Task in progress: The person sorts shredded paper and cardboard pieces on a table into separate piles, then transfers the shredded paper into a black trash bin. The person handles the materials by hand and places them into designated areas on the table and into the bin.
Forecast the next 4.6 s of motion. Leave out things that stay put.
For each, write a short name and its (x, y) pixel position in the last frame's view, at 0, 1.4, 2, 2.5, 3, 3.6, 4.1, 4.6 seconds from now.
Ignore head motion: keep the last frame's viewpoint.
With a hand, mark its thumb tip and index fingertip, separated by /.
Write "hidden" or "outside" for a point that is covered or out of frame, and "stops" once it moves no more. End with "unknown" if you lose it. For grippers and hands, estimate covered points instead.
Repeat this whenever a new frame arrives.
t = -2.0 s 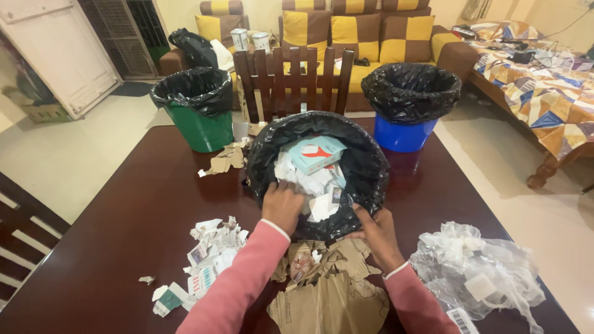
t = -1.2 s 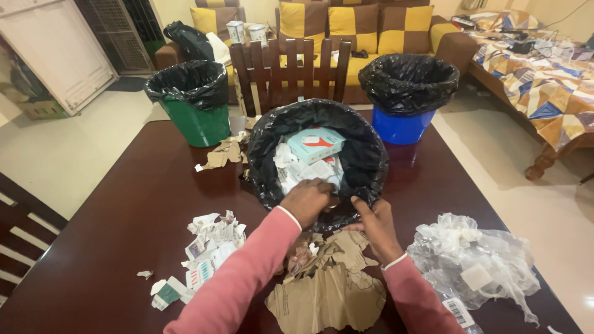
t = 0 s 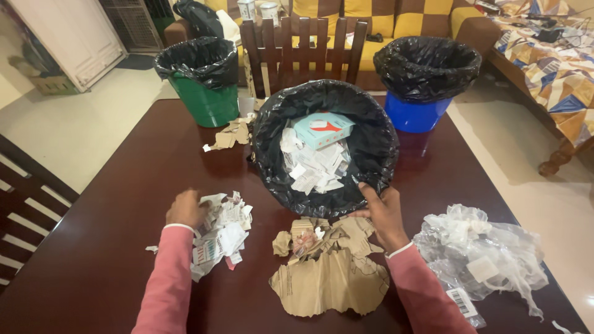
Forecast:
white paper scrap: (213, 199) (211, 191) (298, 173) hidden hidden hidden hidden hidden
torn white paper strip: hidden hidden hidden hidden hidden (216, 199) (214, 191) (232, 188)
left hand: (208, 204)/(203, 196) (205, 199)/(200, 196) (291, 183)/(290, 180) (296, 176)/(300, 170) (279, 205)/(292, 189) (215, 213)/(214, 205) (209, 203)/(210, 199) (234, 195)/(234, 187)

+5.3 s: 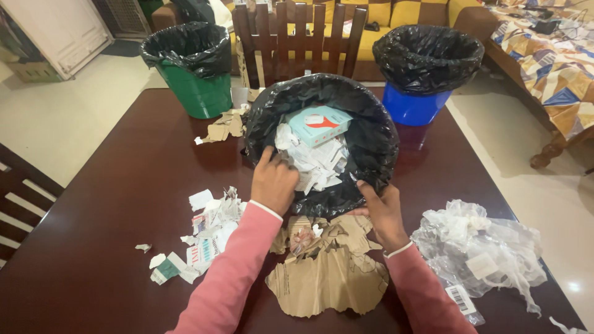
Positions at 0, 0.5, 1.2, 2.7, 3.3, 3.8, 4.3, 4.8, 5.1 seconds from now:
small white paper bit: hidden hidden hidden hidden hidden (238, 181) (265, 170) hidden hidden
left hand: (284, 181)/(287, 177) (270, 185)/(269, 185) (227, 207)/(231, 195) (266, 180)/(270, 171) (257, 215)/(256, 203) (241, 190)/(240, 184) (264, 171)/(263, 165) (287, 143)/(293, 125) (288, 138)/(289, 132)

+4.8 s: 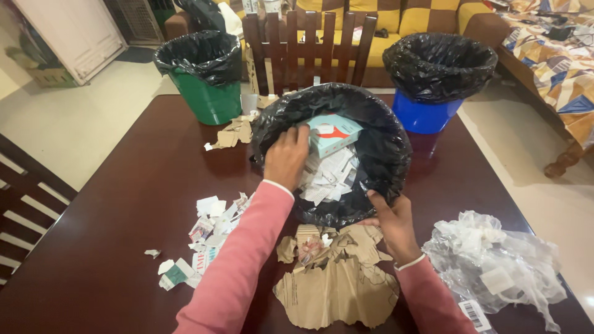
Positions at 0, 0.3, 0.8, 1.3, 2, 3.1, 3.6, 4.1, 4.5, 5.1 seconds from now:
printed paper strip: hidden hidden hidden hidden (235, 188) (296, 143) (299, 132) stops
left hand: (295, 150)/(301, 132) (296, 144)/(297, 138) (281, 173)/(287, 168) (246, 205)/(247, 194) (232, 186)/(229, 183) (296, 159)/(295, 149) (299, 165)/(304, 156) (299, 179)/(303, 169) (243, 209)/(250, 203) (210, 222)/(176, 220)

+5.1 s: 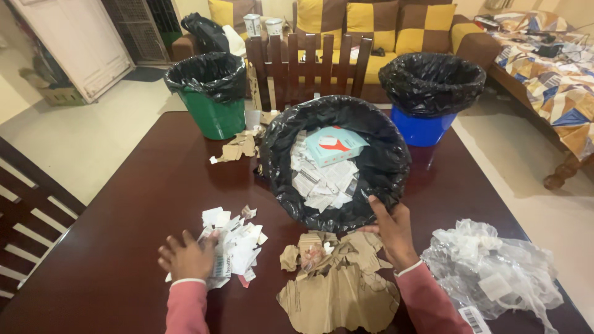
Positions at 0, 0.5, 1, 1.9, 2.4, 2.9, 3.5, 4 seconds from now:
newspaper scrap with picture: hidden hidden hidden hidden (310, 198) (323, 192) stops
left hand: (215, 233)/(183, 231) (213, 239)/(204, 231) (212, 238)/(214, 233) (224, 241)/(219, 237) (302, 196)/(302, 187) (244, 222)/(248, 210) (234, 234)/(231, 224) (231, 226)/(229, 224)

